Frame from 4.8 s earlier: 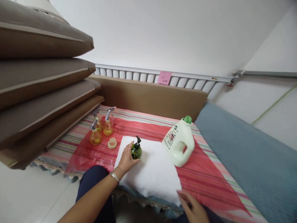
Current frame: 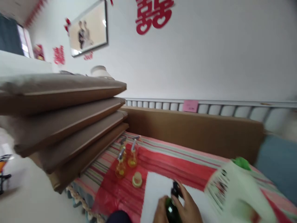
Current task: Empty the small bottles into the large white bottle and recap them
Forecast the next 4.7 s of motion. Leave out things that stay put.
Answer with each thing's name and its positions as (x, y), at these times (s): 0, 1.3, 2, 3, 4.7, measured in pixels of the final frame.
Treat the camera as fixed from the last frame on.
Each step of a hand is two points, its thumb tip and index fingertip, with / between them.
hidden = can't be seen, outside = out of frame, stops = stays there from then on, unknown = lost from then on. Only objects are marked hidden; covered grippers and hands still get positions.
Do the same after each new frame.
small green bottle: (172, 212) (174, 211) (172, 212) outside outside
black pump cap with tube: (175, 191) (204, 219) stops
large white detergent bottle: (237, 194) (237, 194) (237, 196) (252, 199) (198, 198)
left hand: (180, 222)/(169, 196) outside/(166, 195) outside/(165, 193) outside (201, 198)/(200, 208)
right hand: (175, 193)/(174, 181) outside (245, 214)/(251, 215) outside outside

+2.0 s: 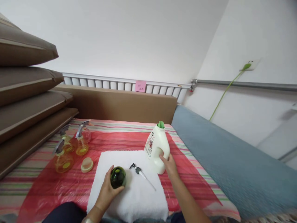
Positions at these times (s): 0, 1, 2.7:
small green bottle: (118, 178) (156, 189) (188, 198)
large white detergent bottle: (157, 147) (162, 146) (130, 162)
left hand: (121, 184)/(113, 167) (162, 211)/(151, 170) (130, 161)/(132, 168)
right hand: (160, 155)/(163, 154) (168, 186)/(149, 183) (200, 192)/(188, 191)

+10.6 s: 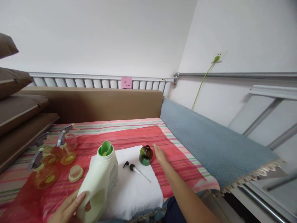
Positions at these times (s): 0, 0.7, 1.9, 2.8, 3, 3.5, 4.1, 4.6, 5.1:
small green bottle: (146, 155) (143, 156) (127, 198) (63, 222) (64, 221) (87, 210) (87, 215) (84, 214) (85, 214)
black pump cap with tube: (132, 167) (132, 167) (132, 167) (131, 169) (134, 167) (112, 160) (77, 197) (84, 198) (84, 199)
large white detergent bottle: (99, 182) (94, 183) (100, 157) stops
right hand: (151, 145)/(151, 146) (144, 150)/(144, 147) (124, 195)/(124, 183) (131, 171)/(132, 170) (135, 169)/(135, 170) (102, 177)/(109, 163) (66, 217)/(74, 195) (75, 217)/(81, 196) (75, 216)/(82, 199)

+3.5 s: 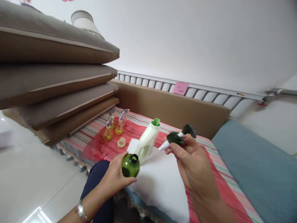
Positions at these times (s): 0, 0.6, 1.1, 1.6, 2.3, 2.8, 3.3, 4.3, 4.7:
black pump cap with tube: (175, 139) (139, 150) (137, 155) (137, 156) (135, 157) (136, 156) (137, 154) (137, 156) (138, 157)
left hand: (133, 177)/(129, 152) (132, 181)/(127, 154) stops
right hand: (170, 143)/(173, 139) (135, 155)/(137, 148) (133, 160)/(135, 153) (132, 160)/(135, 155) (136, 159)/(135, 149) (135, 160)/(135, 149) (134, 158)/(137, 152) (134, 161)/(135, 149) (135, 163)/(136, 150)

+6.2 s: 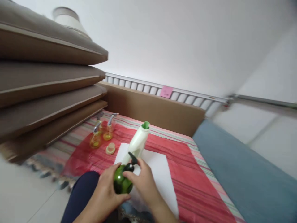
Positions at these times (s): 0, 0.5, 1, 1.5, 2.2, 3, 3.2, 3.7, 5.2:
small green bottle: (123, 180) (124, 180) (127, 181) (126, 180) (128, 180) (125, 180) (127, 181) (132, 185) (122, 166)
black pump cap with tube: (130, 165) (133, 167) (135, 169) (133, 167) (134, 167) (132, 167) (132, 167) (138, 170) (136, 151)
left hand: (125, 192)/(120, 165) (128, 190)/(122, 164) (130, 198)/(124, 165) (129, 195)/(124, 165) (131, 192)/(124, 166) (129, 188)/(123, 166) (131, 189)/(123, 167) (133, 196)/(129, 168) (103, 170)/(107, 162)
right hand: (125, 173)/(129, 164) (129, 177)/(129, 159) (131, 176)/(132, 164) (132, 174)/(131, 161) (130, 171)/(134, 166) (132, 176)/(134, 166) (131, 175)/(132, 166) (136, 179)/(136, 167) (134, 151)/(133, 149)

